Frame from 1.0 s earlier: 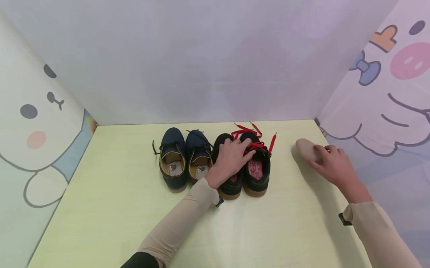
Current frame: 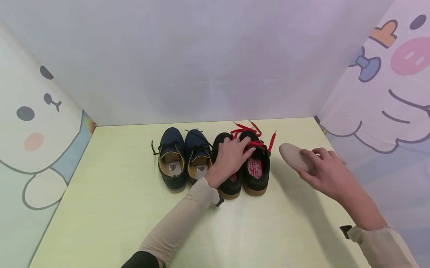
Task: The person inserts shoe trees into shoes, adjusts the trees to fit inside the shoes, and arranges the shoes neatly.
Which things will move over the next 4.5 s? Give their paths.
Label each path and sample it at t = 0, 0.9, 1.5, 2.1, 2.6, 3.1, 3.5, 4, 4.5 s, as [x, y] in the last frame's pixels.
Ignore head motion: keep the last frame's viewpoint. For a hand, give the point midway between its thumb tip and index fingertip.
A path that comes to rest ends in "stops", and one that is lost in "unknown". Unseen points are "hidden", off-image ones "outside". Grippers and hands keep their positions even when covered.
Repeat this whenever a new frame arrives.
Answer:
beige shoe tree: [296, 159] [283, 169] [270, 169] [261, 165] [257, 162] [255, 161] [255, 160] [258, 161] [260, 163]
right hand: [303, 163] [289, 173] [274, 174] [267, 170] [262, 166] [258, 162] [256, 159] [262, 162] [262, 163]

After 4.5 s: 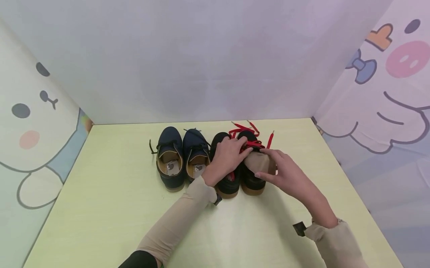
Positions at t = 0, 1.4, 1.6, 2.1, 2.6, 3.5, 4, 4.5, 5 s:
right hand: [261, 163] [254, 156] [253, 157] [253, 158] [253, 157] [253, 157] stops

